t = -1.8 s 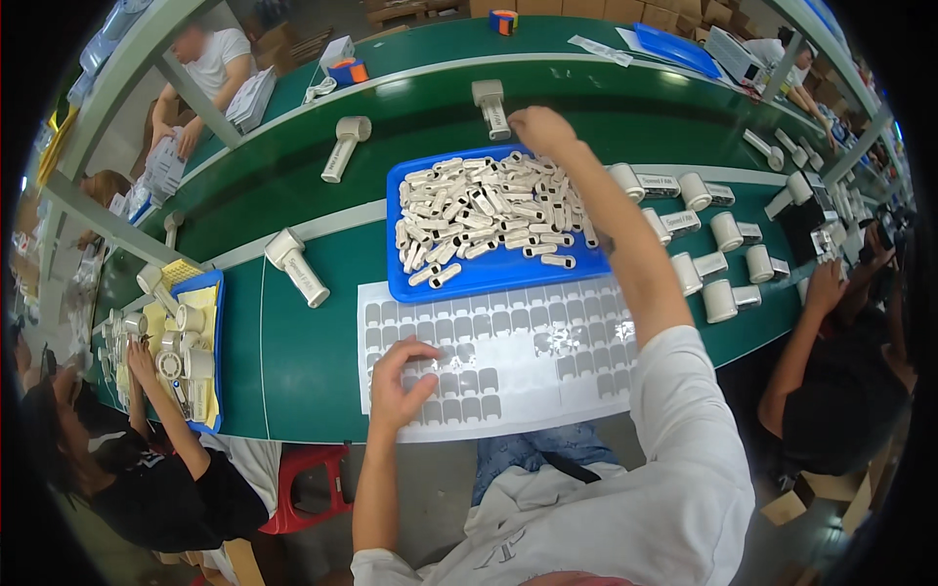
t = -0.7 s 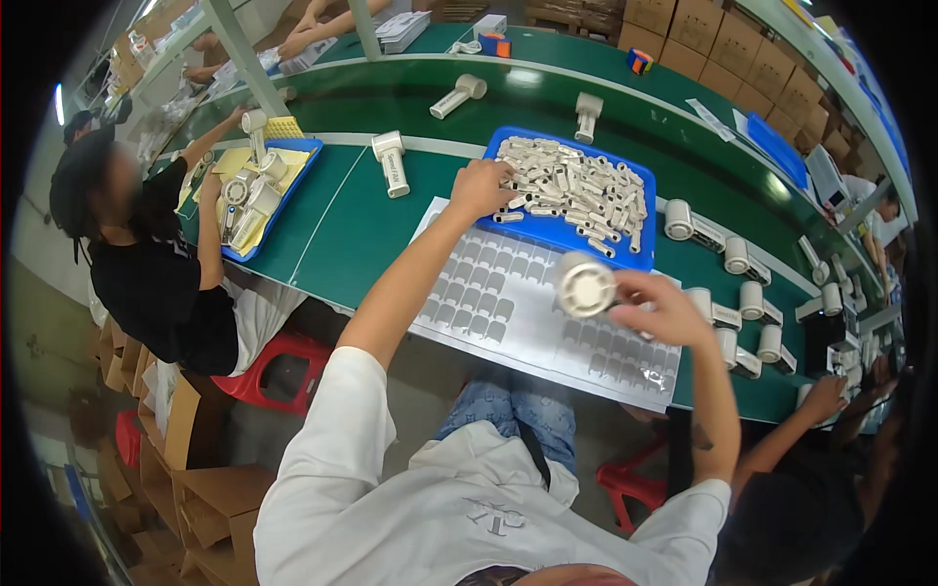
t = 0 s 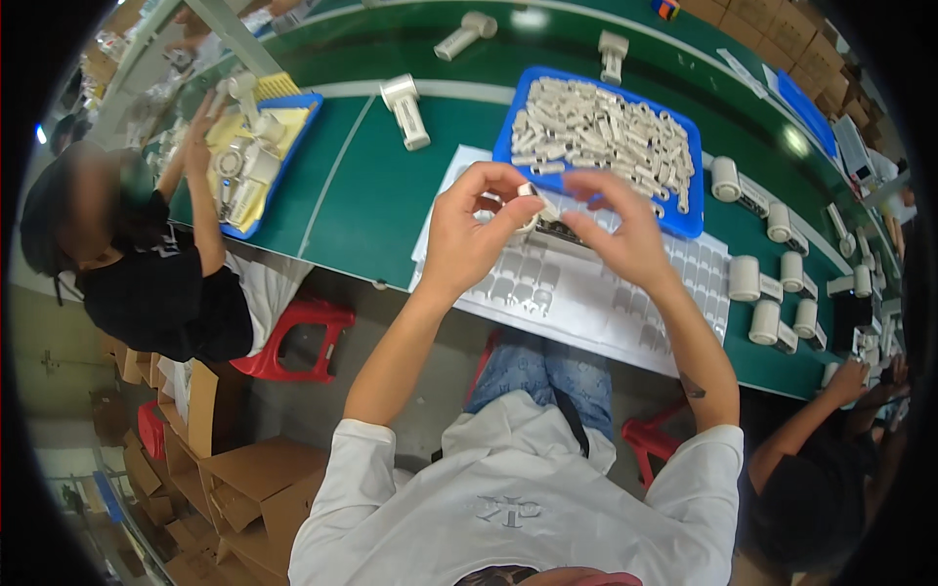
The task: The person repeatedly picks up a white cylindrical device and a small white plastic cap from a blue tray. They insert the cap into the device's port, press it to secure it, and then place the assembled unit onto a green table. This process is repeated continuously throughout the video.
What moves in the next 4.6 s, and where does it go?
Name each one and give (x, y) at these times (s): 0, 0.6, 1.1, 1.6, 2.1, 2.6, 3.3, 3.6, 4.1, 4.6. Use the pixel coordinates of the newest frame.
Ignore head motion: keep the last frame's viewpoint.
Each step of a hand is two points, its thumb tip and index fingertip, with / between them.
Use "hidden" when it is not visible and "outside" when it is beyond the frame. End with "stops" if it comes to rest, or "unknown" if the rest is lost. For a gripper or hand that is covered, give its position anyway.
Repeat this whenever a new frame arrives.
white handheld fan: (545, 224) (553, 228) (563, 227) (561, 226) (564, 220) (587, 245) (573, 241) (556, 252) (556, 242) (555, 240)
small white plastic cover: (531, 196) (655, 283) (610, 225) (580, 225) (580, 217) (594, 245) (580, 238) (565, 244) (570, 233) (563, 232)
left hand: (534, 200)/(524, 184) (548, 231)/(540, 204) (541, 244)/(549, 214) (557, 240)/(558, 208) (557, 239)/(560, 217) (570, 262)/(572, 244) (557, 247)/(565, 228) (551, 259)/(552, 238) (555, 256)/(554, 228) (553, 258)/(556, 218)
right hand: (569, 222)/(563, 189) (680, 297)/(643, 239) (616, 242)/(611, 221) (585, 235)/(581, 221) (589, 225)/(580, 214) (597, 262)/(584, 226) (582, 260)/(574, 216) (570, 265)/(567, 219) (563, 261)/(564, 221) (570, 257)/(569, 214)

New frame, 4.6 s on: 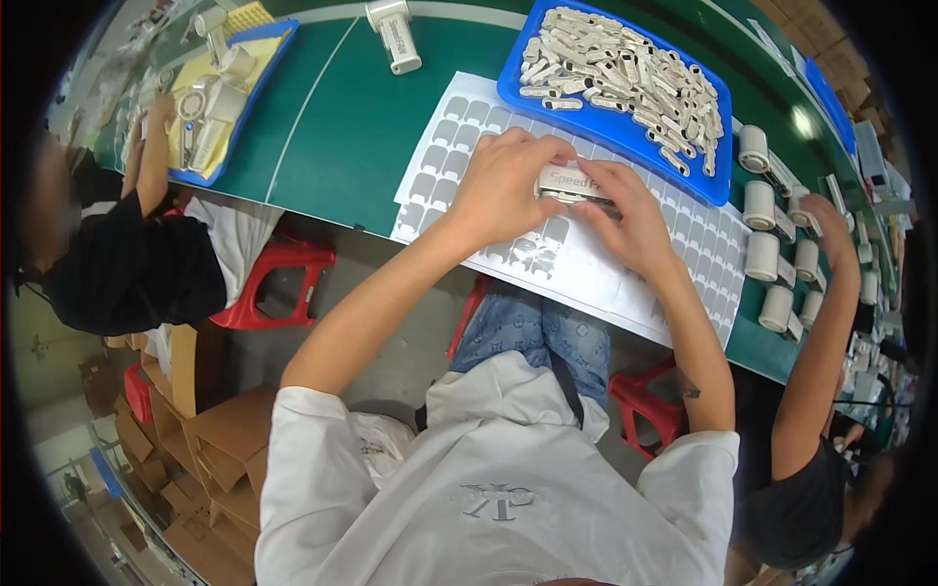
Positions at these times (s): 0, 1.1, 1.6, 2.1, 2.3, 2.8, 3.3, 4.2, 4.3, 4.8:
white handheld fan: (564, 189) (437, 141) (507, 164) (589, 227) (600, 233) (608, 231) (607, 233) (599, 227) (608, 222) outside
small white plastic cover: (575, 180) (422, 100) hidden hidden hidden hidden hidden hidden hidden hidden
gray sticker: hidden hidden (564, 230) (687, 243) (640, 234) (626, 239) (625, 239) (615, 228) (625, 223) (650, 8)
left hand: (560, 209)/(568, 164) (431, 133)/(430, 99) (545, 178)/(526, 133) (616, 241)/(616, 211) (622, 250)/(619, 218) (627, 246)/(622, 212) (631, 256)/(626, 212) (606, 248)/(628, 159) (591, 250)/(622, 147) (519, 203)/(525, 167)
right hand: (580, 210)/(582, 161) (566, 238)/(566, 220) (565, 239)/(566, 225) (682, 249)/(710, 208) (650, 242)/(690, 172) (634, 246)/(665, 181) (631, 247)/(659, 189) (631, 219)/(603, 194) (640, 206)/(598, 191) (662, 6)/outside

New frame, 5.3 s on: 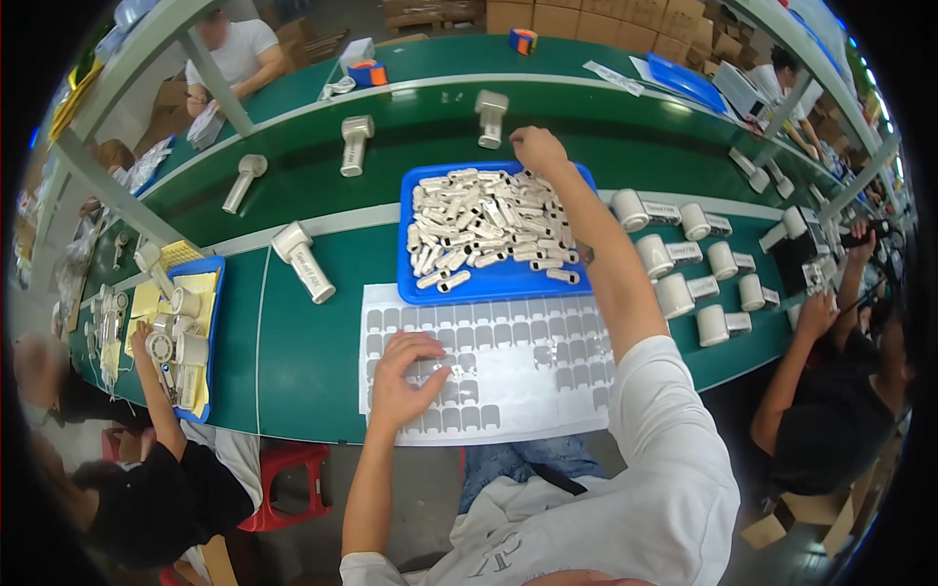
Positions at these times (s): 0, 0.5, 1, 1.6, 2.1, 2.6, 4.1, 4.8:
white handheld fan: (645, 211) (647, 205) (563, 347) (515, 351) (533, 356) (533, 356) (532, 387) (532, 375)
small white plastic cover: hidden hidden hidden (549, 231) (546, 303) (570, 357) (538, 373) (536, 364)
left hand: (442, 371)/(439, 356) (443, 357)/(439, 346) (540, 371)/(524, 309) (497, 371)/(480, 317) (530, 352)/(520, 313) (574, 383)/(561, 353) (528, 392)/(524, 370) (531, 382)/(525, 352)
right hand: (521, 143)/(514, 137) (658, 219)/(652, 193) (566, 328)/(560, 319) (550, 241)/(551, 233) (561, 295)/(541, 280) (576, 371)/(565, 343) (545, 395)/(533, 357) (545, 386)/(534, 349)

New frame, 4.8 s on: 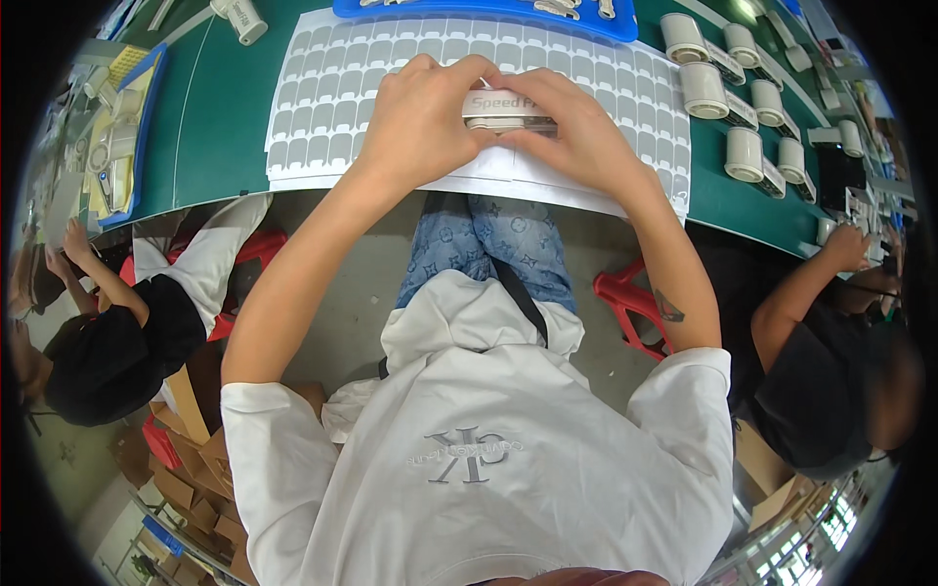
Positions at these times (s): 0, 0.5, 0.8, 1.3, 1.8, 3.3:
white handheld fan: (491, 114) (494, 117) (500, 101) (390, 58) (406, 51) (498, 99)
small white plastic cover: (501, 104) (505, 106) (516, 89) (378, 27) (407, 28) hidden
gray sticker: hidden hidden hidden (559, 138) (537, 130) (639, 124)
left hand: (490, 129)/(487, 85) (484, 131)/(482, 88) (486, 134)/(473, 81) (415, 42)/(409, 30) (403, 12)/(412, 1) (533, 121)/(517, 89)
right hand: (509, 138)/(500, 84) (508, 138)/(501, 85) (559, 109)/(556, 61) (565, 145)/(568, 134) (540, 154)/(548, 128) (635, 136)/(661, 96)

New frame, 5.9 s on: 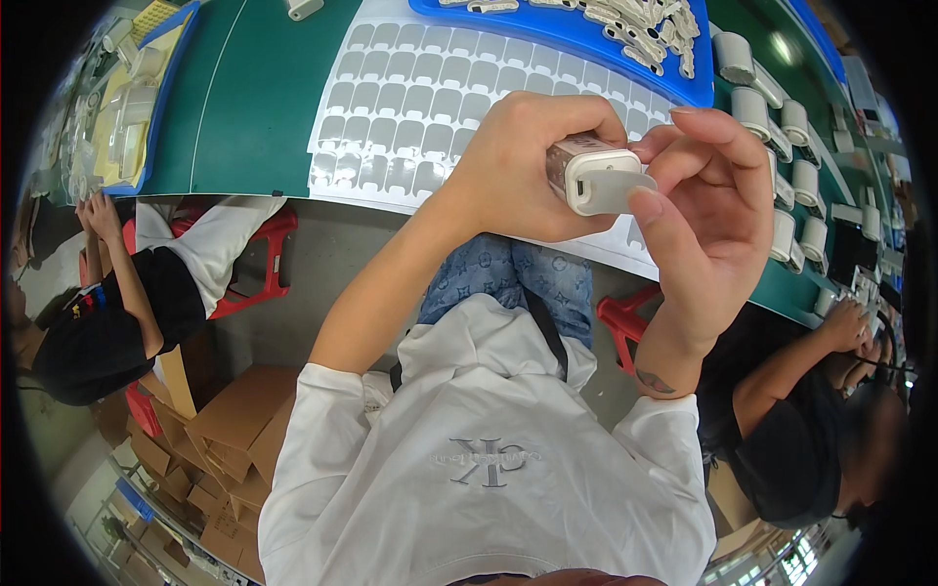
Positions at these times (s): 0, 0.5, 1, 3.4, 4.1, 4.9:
white handheld fan: (594, 176) (596, 176) (598, 176) outside stops

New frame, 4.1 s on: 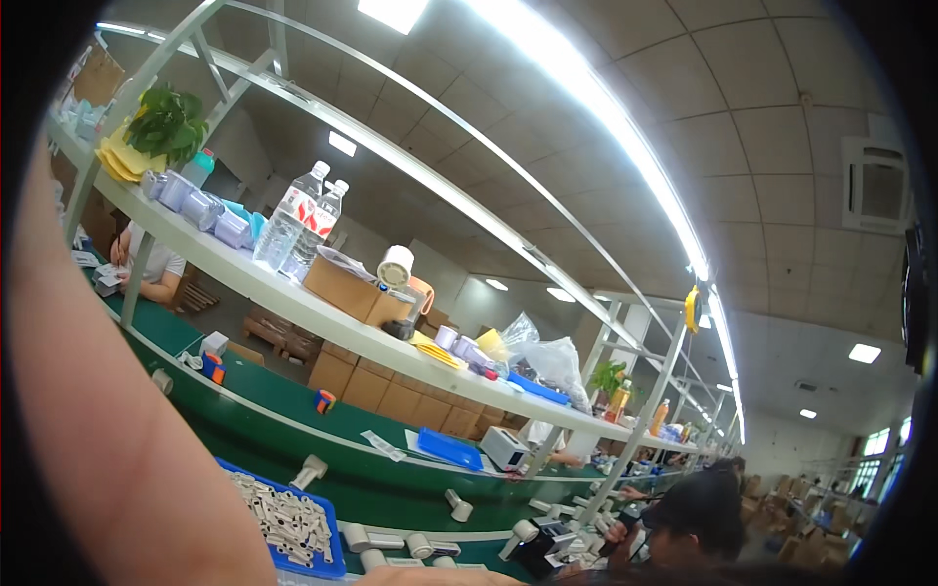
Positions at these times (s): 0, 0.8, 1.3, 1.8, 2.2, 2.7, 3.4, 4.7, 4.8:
white handheld fan: hidden hidden hidden outside outside outside (293, 580) outside outside
small white plastic cover: hidden hidden hidden hidden hidden (314, 558) outside outside outside
left hand: (408, 353)/(417, 304) (408, 360)/(417, 310) (389, 382)/(406, 324) unknown
right hand: (568, 559)/(565, 557) outside outside outside outside (316, 564)/(320, 556) outside outside outside

